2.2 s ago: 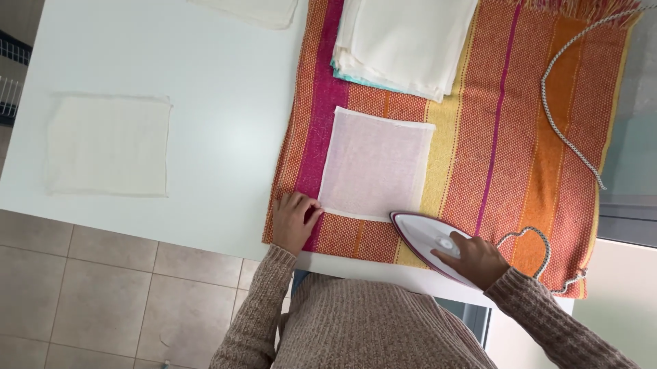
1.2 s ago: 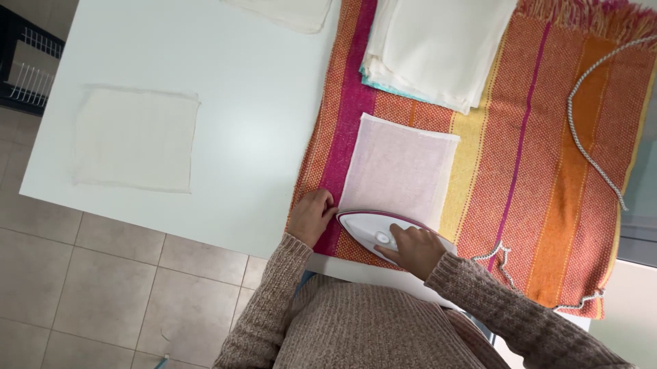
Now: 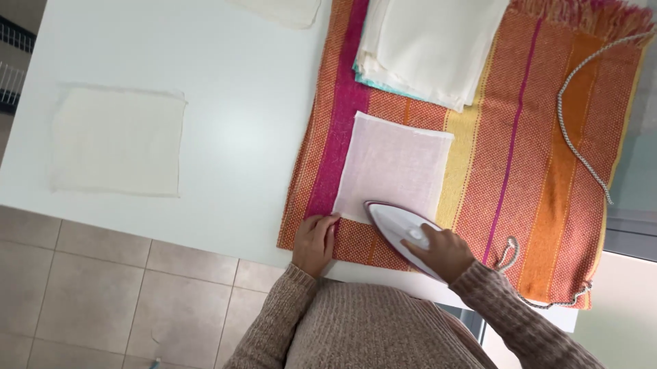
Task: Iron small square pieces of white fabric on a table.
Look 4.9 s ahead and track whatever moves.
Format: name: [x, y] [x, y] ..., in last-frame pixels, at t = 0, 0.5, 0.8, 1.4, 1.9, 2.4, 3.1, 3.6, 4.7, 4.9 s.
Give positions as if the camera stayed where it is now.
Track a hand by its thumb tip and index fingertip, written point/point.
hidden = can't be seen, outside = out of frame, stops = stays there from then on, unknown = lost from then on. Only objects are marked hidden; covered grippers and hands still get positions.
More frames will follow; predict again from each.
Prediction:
white and magenta iron: [409, 237] [485, 251] [523, 246] [543, 270] stops
white fabric square: [393, 172] [393, 172] [393, 172] [385, 193] [413, 118] [419, 51] [433, 54] stops
white fabric square: [279, 8] [279, 8] [279, 8] [279, 8] [279, 8] [279, 8] [279, 8] outside [460, 193] [437, 195]
left hand: [332, 227]/[337, 219] [338, 227]/[337, 219] [358, 227]/[333, 208] [351, 229]/[340, 222] [379, 89]/[371, 76] outside [301, 0]/outside outside [396, 184]/[418, 180] [388, 226]/[408, 227]
right hand: [402, 244]/[419, 232] [467, 250]/[485, 243] [504, 231]/[531, 226] [363, 139]/[365, 134] [490, 80]/[498, 69] outside [344, 126]/[345, 115] [345, 128]/[347, 124] [524, 218]/[537, 208] [499, 248]/[508, 243]

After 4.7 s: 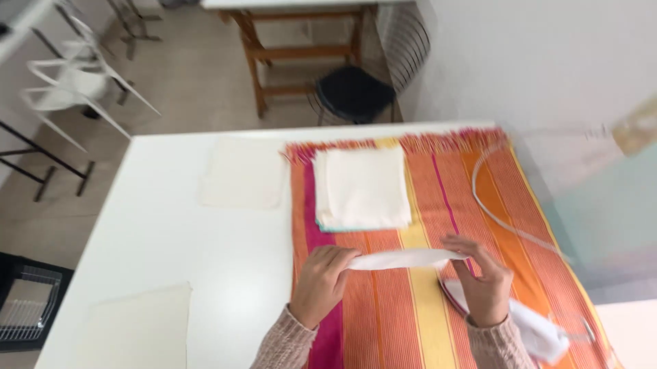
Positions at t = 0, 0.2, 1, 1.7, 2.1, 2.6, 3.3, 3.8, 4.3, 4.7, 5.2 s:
white and magenta iron: [513, 320] [513, 320] [513, 320] [486, 296] [387, 285] [356, 292] [352, 257] [383, 357] [384, 253] [412, 353] [378, 260]
white fabric square: [407, 258] [393, 266] [373, 290] [376, 298] stops
left hand: [345, 261]/[358, 252] [352, 299]/[365, 294] [344, 337]/[327, 318] [337, 349]/[324, 331] [323, 352]/[312, 333] [284, 341]/[275, 325] [276, 342]/[265, 324] [286, 306]/[281, 289] [316, 283]/[310, 265] [336, 263]/[333, 241] [298, 273]/[277, 256]
right hand: [445, 258]/[446, 247] [451, 294]/[451, 285] [421, 336]/[421, 332] [488, 297]/[498, 286] [385, 285]/[394, 274] [354, 299]/[367, 289] [342, 253]/[357, 242] outside/[390, 355] [375, 257]/[391, 249] [408, 367]/[419, 344] [367, 265]/[381, 254]

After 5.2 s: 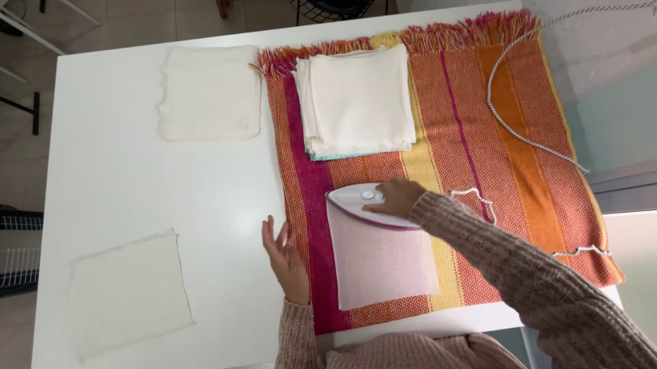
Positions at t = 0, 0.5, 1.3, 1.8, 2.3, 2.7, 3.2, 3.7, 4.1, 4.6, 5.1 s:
white and magenta iron: [377, 205] [395, 283] [522, 227] [522, 227] [522, 227] [522, 227] [522, 227] [522, 227] [522, 227] [521, 222] [458, 192]
left hand: [289, 239]/[263, 221] [302, 236]/[280, 217] [332, 201]/[319, 185] [332, 199]/[330, 197] [328, 199]/[329, 195] [326, 196]/[329, 194] [322, 200]/[329, 196] [328, 207]/[336, 189] [418, 219]/[412, 190] [422, 215]/[414, 187] [409, 214]/[407, 199]
right hand: [366, 213]/[380, 197] [380, 294]/[401, 277] [384, 193]/[384, 178] [376, 198]/[375, 188] [405, 189]/[406, 182] [406, 188]/[406, 184] [414, 189]/[410, 188] [418, 191]/[412, 189] [425, 189]/[422, 188] [517, 216]/[526, 215] [456, 196]/[464, 179]

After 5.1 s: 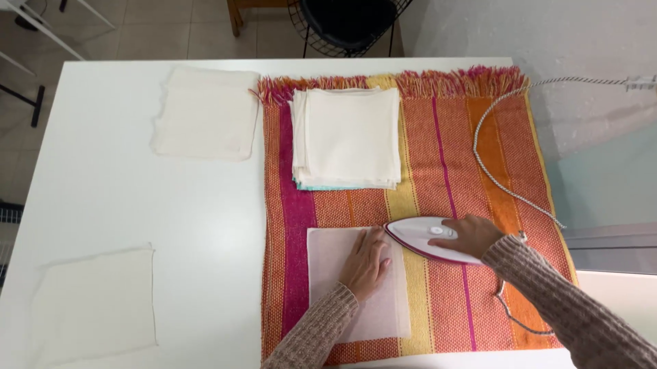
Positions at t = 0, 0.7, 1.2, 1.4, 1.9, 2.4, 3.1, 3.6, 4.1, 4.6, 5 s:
white and magenta iron: [436, 239] [407, 231] [388, 229] [379, 225] [359, 227] [337, 230] [336, 236] [361, 237] [398, 239] [383, 239] [349, 229]
left hand: [385, 257]/[383, 241] [311, 227]/[314, 223] [303, 228]/[310, 224] [301, 228]/[309, 224] [296, 229]/[304, 225] [274, 243]/[275, 213] [270, 247]/[268, 215] [289, 247]/[304, 227] [289, 245]/[303, 231] [286, 244]/[302, 230] [282, 243]/[295, 230]
right hand: [434, 243]/[444, 226] [407, 237]/[416, 221] [388, 235]/[396, 219] [378, 231]/[387, 216] [354, 232]/[366, 216] [327, 233]/[344, 218] [323, 232]/[343, 217] [351, 231]/[368, 221] [394, 237]/[412, 226] [380, 241]/[396, 228] [344, 234]/[359, 219]

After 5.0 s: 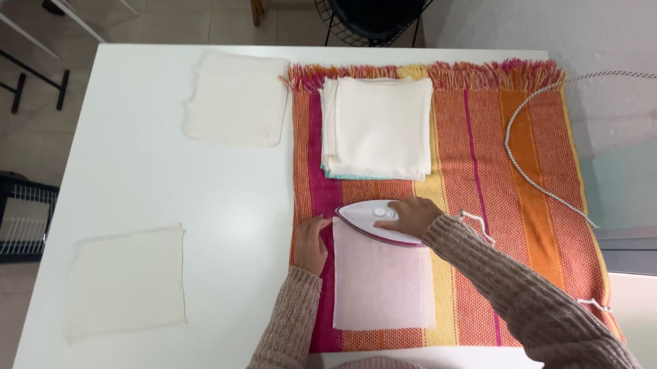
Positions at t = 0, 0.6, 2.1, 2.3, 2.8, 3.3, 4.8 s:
white and magenta iron: [382, 221] [373, 230] [500, 249] stops
left hand: [315, 234]/[329, 221] [308, 234]/[311, 216] [412, 231]/[400, 220] [411, 230]/[401, 221] [389, 242]/[395, 236] [348, 333]/[351, 322] [435, 368]/[437, 354]
right hand: [377, 226]/[391, 212] [364, 233]/[378, 219] [468, 278]/[481, 267] [449, 287]/[460, 273] [430, 312]/[433, 306] [438, 329]/[437, 325] [431, 331]/[437, 329]

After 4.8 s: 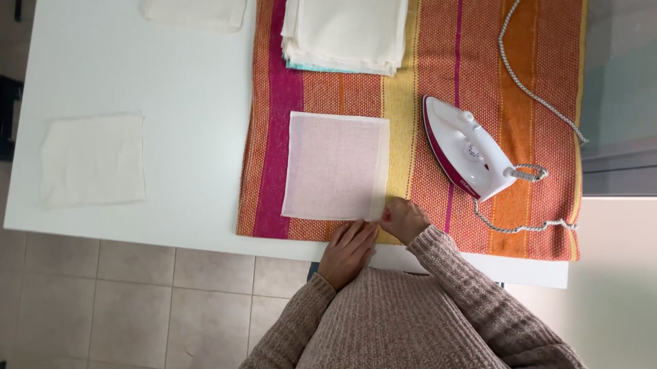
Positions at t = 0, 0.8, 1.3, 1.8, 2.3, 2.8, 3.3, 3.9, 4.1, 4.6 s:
white and magenta iron: [467, 149] [470, 152] [446, 227] [430, 228] [409, 225] [412, 231] [396, 229] [376, 226] [375, 225] [352, 223]
left hand: [365, 244]/[367, 230] [382, 246]/[391, 230] [380, 244]/[389, 226] [361, 235]/[367, 226] [327, 218]/[329, 211] [332, 210]/[326, 208] [327, 209]/[322, 207] [280, 204]/[278, 203] [277, 203]/[273, 203] [278, 207]/[272, 207]
right hand: [384, 226]/[390, 225] [463, 148]/[478, 159] [446, 240]/[456, 226] [424, 239]/[436, 226] [399, 234]/[412, 222] [399, 241]/[414, 228] [381, 238]/[397, 226] [359, 234]/[378, 225] [356, 233]/[375, 223] [332, 231]/[350, 221]

